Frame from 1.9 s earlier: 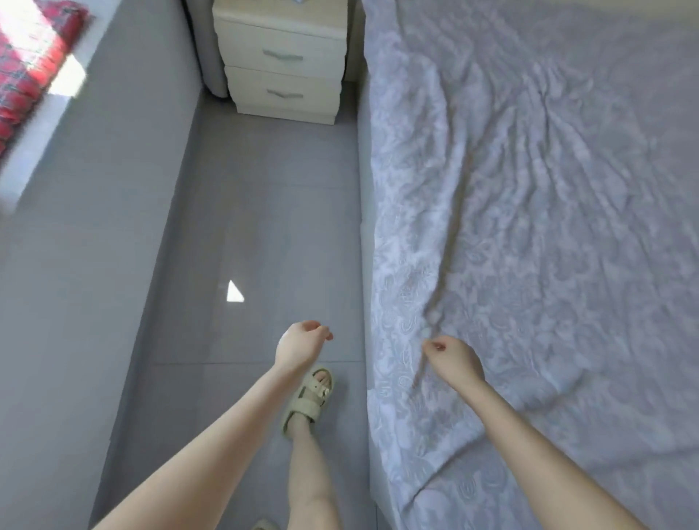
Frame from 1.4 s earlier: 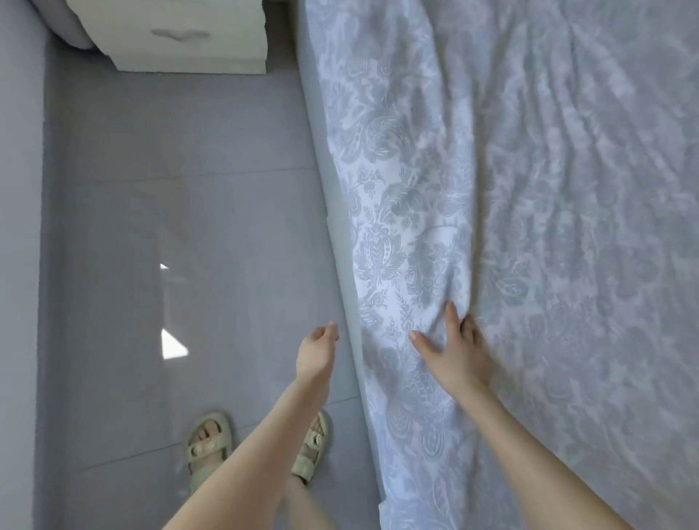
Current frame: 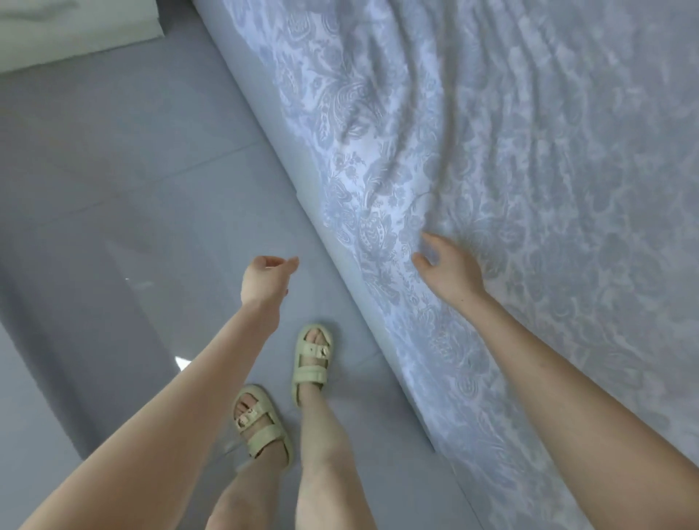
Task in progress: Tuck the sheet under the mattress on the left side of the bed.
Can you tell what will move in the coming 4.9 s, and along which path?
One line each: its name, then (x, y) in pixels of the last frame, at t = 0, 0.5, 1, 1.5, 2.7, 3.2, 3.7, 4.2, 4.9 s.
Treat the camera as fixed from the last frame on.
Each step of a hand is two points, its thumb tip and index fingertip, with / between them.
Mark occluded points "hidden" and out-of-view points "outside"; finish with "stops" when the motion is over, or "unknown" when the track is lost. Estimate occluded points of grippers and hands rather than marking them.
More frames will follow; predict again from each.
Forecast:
gray floral bed sheet: (513, 208) (468, 15) outside outside outside outside outside outside outside
left hand: (293, 255)/(285, 263) (267, 80)/(271, 94) outside outside outside outside outside outside outside
right hand: (414, 249)/(424, 227) (365, 75)/(381, 48) (318, 52)/(352, 22) outside outside outside outside outside outside

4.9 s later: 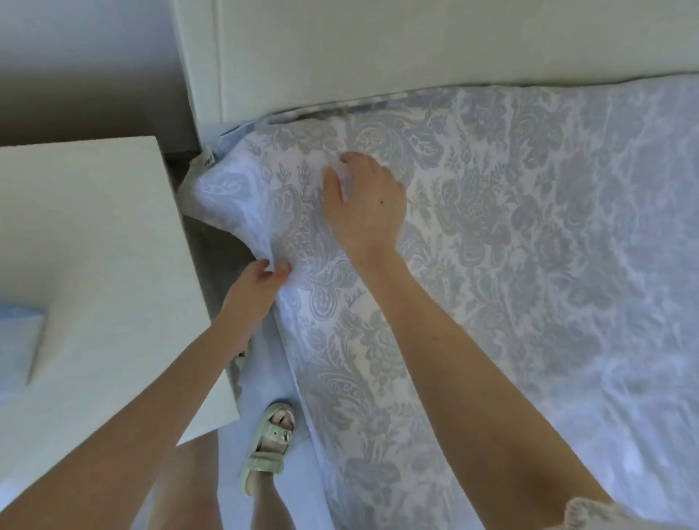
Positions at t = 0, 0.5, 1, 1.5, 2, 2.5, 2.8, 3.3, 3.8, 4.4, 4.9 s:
gray floral bed sheet: (502, 295) (516, 327) (473, 323) (461, 323) (429, 243) (389, 229) (401, 219) (497, 213) (492, 231) (486, 230) (435, 237)
left hand: (287, 260)/(288, 271) (247, 257)/(250, 277) (284, 342)/(305, 340) (262, 293)/(275, 287) (232, 146)/(252, 162) (226, 121)/(271, 138) (248, 103)/(323, 127) (312, 82)/(368, 121) (300, 99)/(351, 130) (303, 61)/(361, 128) (252, 110)/(306, 136)
right hand: (331, 169)/(341, 160) (312, 323)/(349, 293) (341, 335)/(355, 316) (349, 286)/(340, 274) (282, 134)/(283, 126) (287, 119)/(277, 114) (320, 66)/(292, 102) (386, 63)/(388, 62) (335, 81)/(342, 85) (375, 7)/(375, 45) (286, 51)/(298, 103)

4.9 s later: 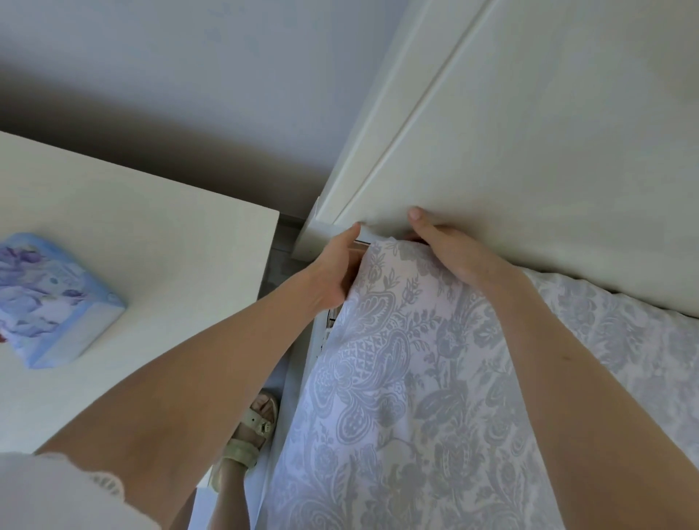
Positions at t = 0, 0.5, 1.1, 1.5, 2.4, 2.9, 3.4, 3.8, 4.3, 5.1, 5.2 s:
gray floral bed sheet: (475, 404) (461, 377) (420, 393) (404, 399) (403, 420) (410, 450) (401, 445) (379, 520) outside (378, 516) (385, 512)
left hand: (360, 226)/(393, 260) (332, 232)/(364, 256) (307, 296)/(318, 319) (312, 334)/(328, 353) (289, 397)/(302, 429) (278, 418)/(305, 421) (255, 514)/(282, 529) outside (286, 529)/(317, 529) outside outside
right hand: (408, 205)/(398, 234) (403, 247)/(398, 248) (399, 250)/(399, 247) (290, 322)/(315, 325) (294, 333)/(324, 320) (264, 413)/(305, 415) (247, 462)/(287, 470) (246, 488)/(286, 487) (258, 507)/(308, 488) outside outside

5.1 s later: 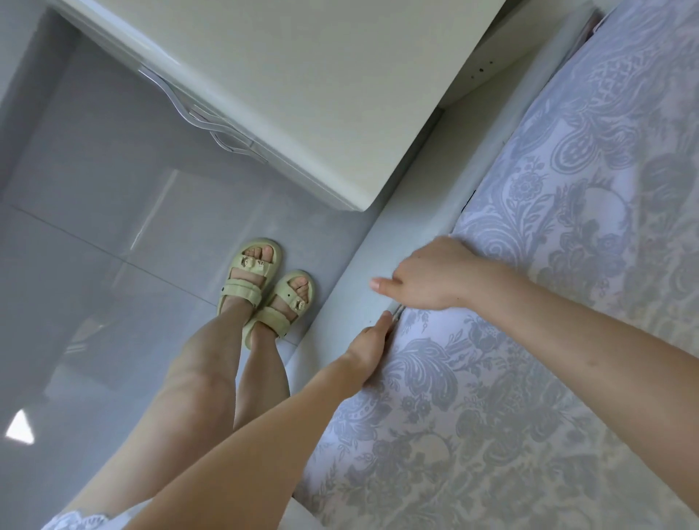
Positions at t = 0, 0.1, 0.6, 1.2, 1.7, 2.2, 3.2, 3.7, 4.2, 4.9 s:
gray floral bed sheet: (541, 301) (541, 305) (504, 369) (427, 420) (422, 489) (412, 490) (391, 527) outside outside outside
left hand: (390, 307)/(405, 326) (384, 303)/(400, 318) (314, 373)/(336, 394) (299, 407)/(307, 434) (333, 437)/(354, 462) (274, 435)/(298, 452) (232, 511)/(254, 528) outside outside outside
right hand: (371, 277)/(416, 294) (374, 301)/(409, 306) (364, 278)/(391, 297) (299, 388)/(324, 385) (304, 407)/(346, 402) (299, 397)/(339, 383) (266, 441)/(309, 451) outside outside outside

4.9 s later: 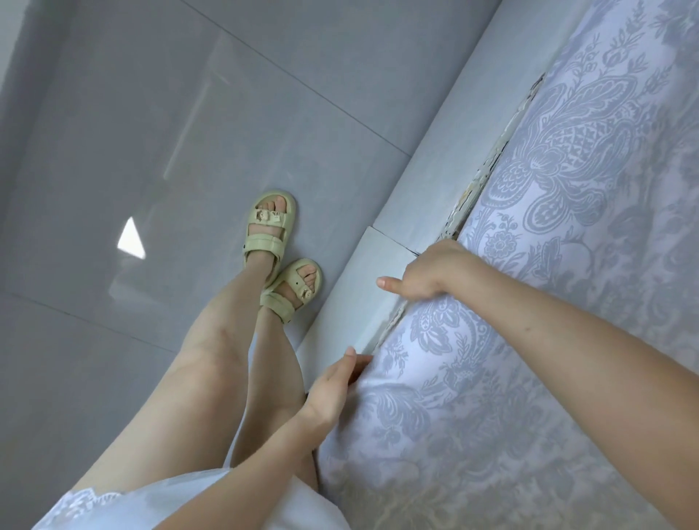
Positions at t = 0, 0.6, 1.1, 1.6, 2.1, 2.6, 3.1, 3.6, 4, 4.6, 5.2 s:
gray floral bed sheet: (541, 306) (537, 334) (462, 420) (433, 482) (425, 491) (413, 506) outside outside outside outside outside
left hand: (353, 346)/(380, 360) (334, 365)/(363, 397) (323, 397)/(347, 423) (291, 442)/(321, 467) (282, 452)/(313, 485) (277, 493)/(305, 514) outside outside outside outside outside
right hand: (376, 283)/(412, 278) (340, 351)/(377, 341) (305, 389)/(340, 406) (302, 404)/(347, 396) (285, 415)/(332, 418) (233, 493)/(273, 490) (218, 519)/(257, 517) (219, 528)/(264, 521) (216, 529)/(267, 519) (222, 528)/(270, 500) outside

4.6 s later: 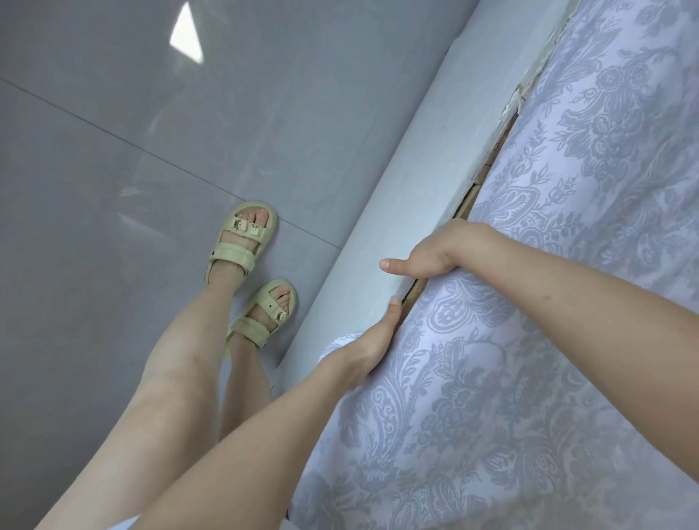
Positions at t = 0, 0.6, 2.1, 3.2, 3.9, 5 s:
gray floral bed sheet: (535, 328) (520, 388) (476, 418) (504, 446) outside outside
left hand: (396, 289)/(428, 315) (370, 324)/(400, 354) (326, 370)/(363, 392) (307, 439)/(319, 471) outside outside
right hand: (380, 262)/(415, 261) (345, 315)/(389, 336) (324, 373)/(365, 368) (341, 369)/(351, 354) outside outside

